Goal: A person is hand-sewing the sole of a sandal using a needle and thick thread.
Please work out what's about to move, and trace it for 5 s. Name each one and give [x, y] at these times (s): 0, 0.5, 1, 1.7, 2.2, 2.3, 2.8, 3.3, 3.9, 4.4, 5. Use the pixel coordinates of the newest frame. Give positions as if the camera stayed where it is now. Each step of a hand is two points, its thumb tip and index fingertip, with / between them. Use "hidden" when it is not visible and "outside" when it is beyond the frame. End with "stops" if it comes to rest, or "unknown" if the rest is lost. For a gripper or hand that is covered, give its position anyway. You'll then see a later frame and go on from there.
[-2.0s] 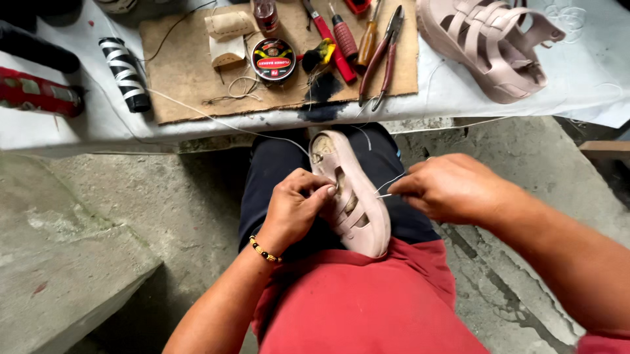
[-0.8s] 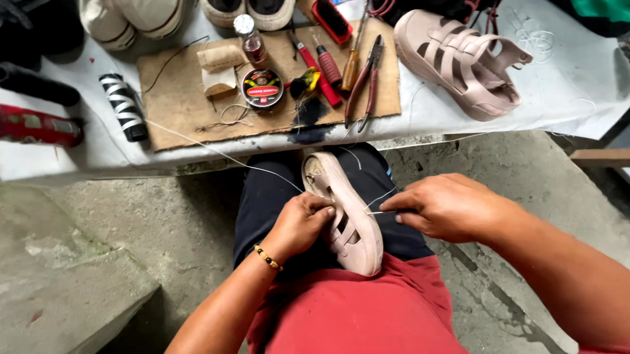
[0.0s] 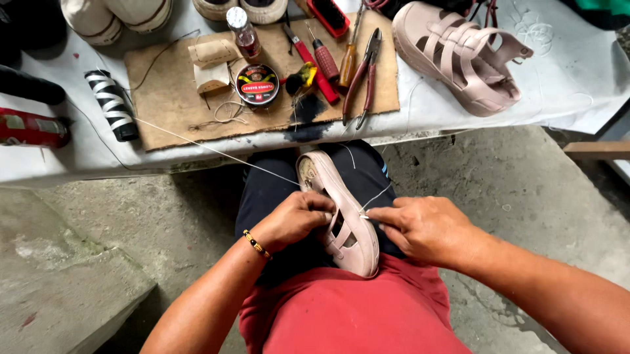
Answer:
dark-handled sewing awl: [372, 217] [374, 212] [393, 209] [377, 206] [383, 208] [380, 205] [383, 207] [386, 213] [447, 227] [433, 169] [480, 123]
thick white thread: [287, 180] [287, 177] [289, 178] [292, 176] [297, 196] [296, 196] [296, 197] [298, 197] [385, 179] [354, 172] [391, 179]
left hand: [332, 222]/[340, 217] [325, 219]/[332, 215] [328, 216]/[330, 202] [320, 224]/[322, 195] [282, 188]/[281, 183] [282, 189]/[281, 185] [285, 190]/[284, 188] [285, 190]/[286, 185] [376, 177]/[378, 173] [346, 132]/[348, 126] [322, 208]/[320, 198]
right hand: [384, 228]/[369, 215] [371, 217]/[380, 213] [370, 217]/[409, 214] [360, 236]/[372, 224] [386, 213]/[373, 205] [388, 211]/[376, 202] [389, 210]/[377, 205] [394, 216]/[384, 212] [434, 246]/[409, 231] [420, 178]/[430, 156] [451, 124]/[453, 115]

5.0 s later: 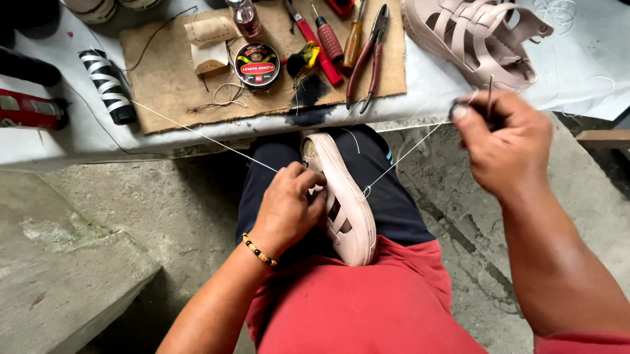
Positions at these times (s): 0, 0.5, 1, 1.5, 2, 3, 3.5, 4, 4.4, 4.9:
dark-handled sewing awl: [489, 106] [377, 165] [395, 171] [392, 172] [377, 178] [385, 207] [378, 208] [368, 207] [379, 201] [384, 201]
thick white thread: [394, 165] [280, 172] [306, 186] [296, 187] [291, 177] [291, 178] [291, 178] [291, 178] [291, 178] [272, 173]
left hand: [322, 195]/[321, 185] [321, 195]/[317, 194] [313, 189]/[302, 186] [291, 178]/[274, 186] [344, 220]/[328, 202] [365, 237]/[343, 207] [364, 239]/[346, 208] [361, 237]/[345, 208] [343, 220]/[333, 198] [329, 196]/[327, 187]
right hand: [458, 107]/[461, 98] [370, 192]/[356, 173] [369, 199]/[367, 195] [367, 200]/[372, 202] [388, 182]/[374, 167] [414, 221]/[392, 207] [405, 219]/[378, 205] [391, 217]/[368, 209] [397, 202]/[379, 200] [395, 204]/[382, 199]

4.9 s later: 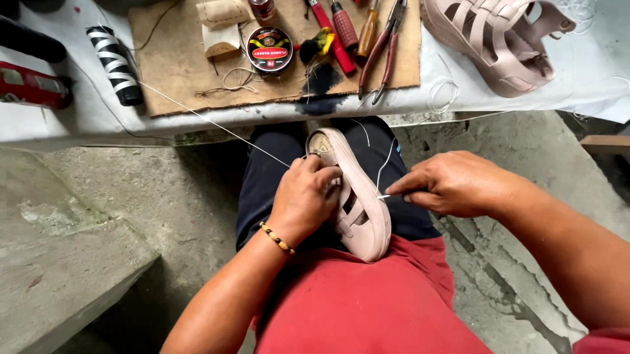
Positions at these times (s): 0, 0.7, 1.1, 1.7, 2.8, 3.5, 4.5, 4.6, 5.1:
dark-handled sewing awl: [395, 195] [395, 195] [397, 194] [398, 193] [406, 189] [409, 186] [404, 188] stops
thick white thread: [282, 162] [277, 159] [271, 155] [278, 156] [270, 150] [312, 178] [300, 172] [293, 163] [280, 159]
left hand: [338, 188]/[337, 179] [327, 180]/[321, 172] [319, 178]/[310, 176] [317, 182]/[314, 183] [317, 173]/[316, 156] [312, 187]/[305, 171] [290, 175]/[293, 171] [279, 160]/[281, 158] [336, 188]/[338, 180]
right hand: [406, 199]/[392, 193] [408, 200]/[392, 194] [408, 198]/[395, 191] [413, 197]/[395, 191] [424, 193]/[407, 189] [428, 190]/[411, 186] [424, 193]/[407, 187] stops

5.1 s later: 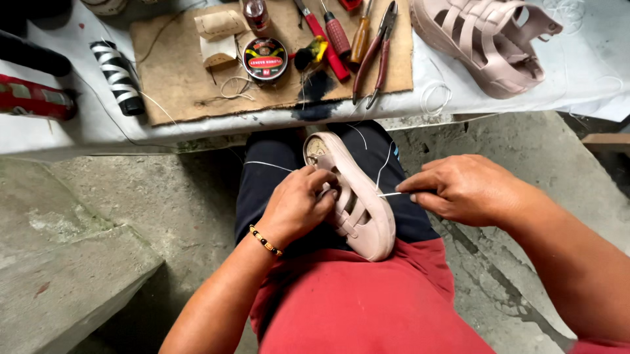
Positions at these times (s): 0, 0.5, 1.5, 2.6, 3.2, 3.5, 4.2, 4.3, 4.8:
dark-handled sewing awl: [398, 194] [395, 197] [397, 196] [397, 199] [390, 203] [391, 202] [402, 181] [408, 194] [404, 188]
thick white thread: [278, 167] [274, 167] [253, 179] [251, 183] [260, 181] [262, 179] [265, 178] [265, 180] [384, 185]
left hand: [333, 194]/[335, 186] [330, 197]/[327, 183] [299, 209]/[308, 209] [328, 201]/[336, 205] [336, 205]/[345, 213] [335, 206]/[350, 209] [322, 191]/[325, 197] [326, 183]/[329, 193] [317, 188]/[306, 195]
right hand: [416, 198]/[400, 191] [413, 202]/[396, 195] [416, 201]/[398, 193] [411, 205]/[399, 198] [405, 211]/[395, 203] [400, 208]/[399, 204] [389, 205]/[422, 197] [389, 209]/[398, 203] [389, 204]/[390, 195]

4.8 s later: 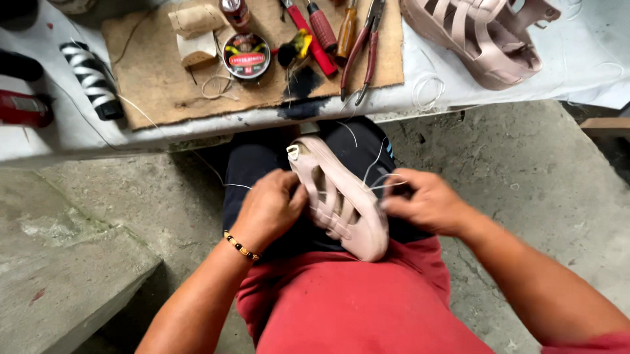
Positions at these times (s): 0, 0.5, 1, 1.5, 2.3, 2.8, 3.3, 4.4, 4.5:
pink sandal with worn insole: [340, 199] [333, 195] [333, 195] [333, 195] [325, 175] [327, 178] [335, 194] stops
dark-handled sewing awl: [396, 185] [376, 185] [379, 186] [386, 194] [478, 224] [540, 177] [366, 183] [388, 170] [388, 170]
thick white thread: [376, 183] [282, 177] [274, 172] [286, 175] [388, 187] [415, 165] [361, 166] [286, 184] [284, 185]
left hand: [307, 187]/[296, 194] [255, 162]/[246, 169] [243, 158]/[238, 147] [276, 177]/[269, 155] [370, 192]/[371, 186] [373, 206]/[373, 183] [303, 196]/[303, 184] [241, 137]/[242, 155] [234, 138]/[235, 156]
right hand: [381, 202]/[382, 193] [382, 193]/[373, 184] [388, 190]/[372, 185] [393, 196]/[383, 193] [502, 246]/[464, 202] [601, 138]/[611, 63] [370, 197]/[355, 176] [371, 199]/[367, 198] [371, 199]/[369, 198]

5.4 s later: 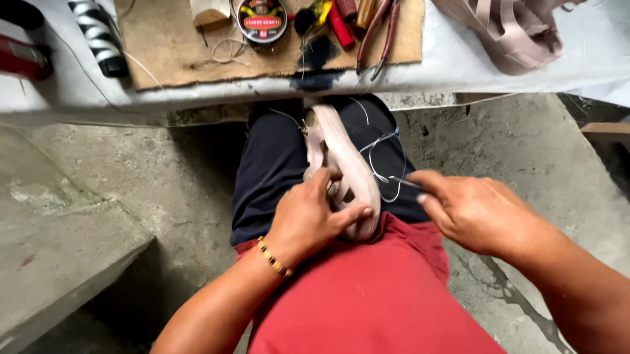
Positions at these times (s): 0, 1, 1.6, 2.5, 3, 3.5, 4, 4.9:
dark-handled sewing awl: [408, 184] [390, 192] [385, 189] [376, 188] [382, 183] [389, 182] stops
thick white thread: [379, 162] [379, 162] [379, 162] [379, 162] [379, 162] [298, 130] [290, 126] [293, 126]
left hand: [367, 210]/[338, 179] [361, 217]/[343, 190] [364, 217]/[345, 185] [363, 216]/[346, 183] [371, 214]/[349, 189] [329, 180]/[334, 174] [333, 173]/[335, 166] [334, 162]/[332, 160]
right hand: [424, 200]/[410, 178] [412, 210]/[393, 192] [427, 202]/[393, 183] [408, 194]/[381, 185] [410, 181]/[382, 186] [413, 186]/[388, 182] [415, 175]/[395, 172] [413, 182]/[393, 178]

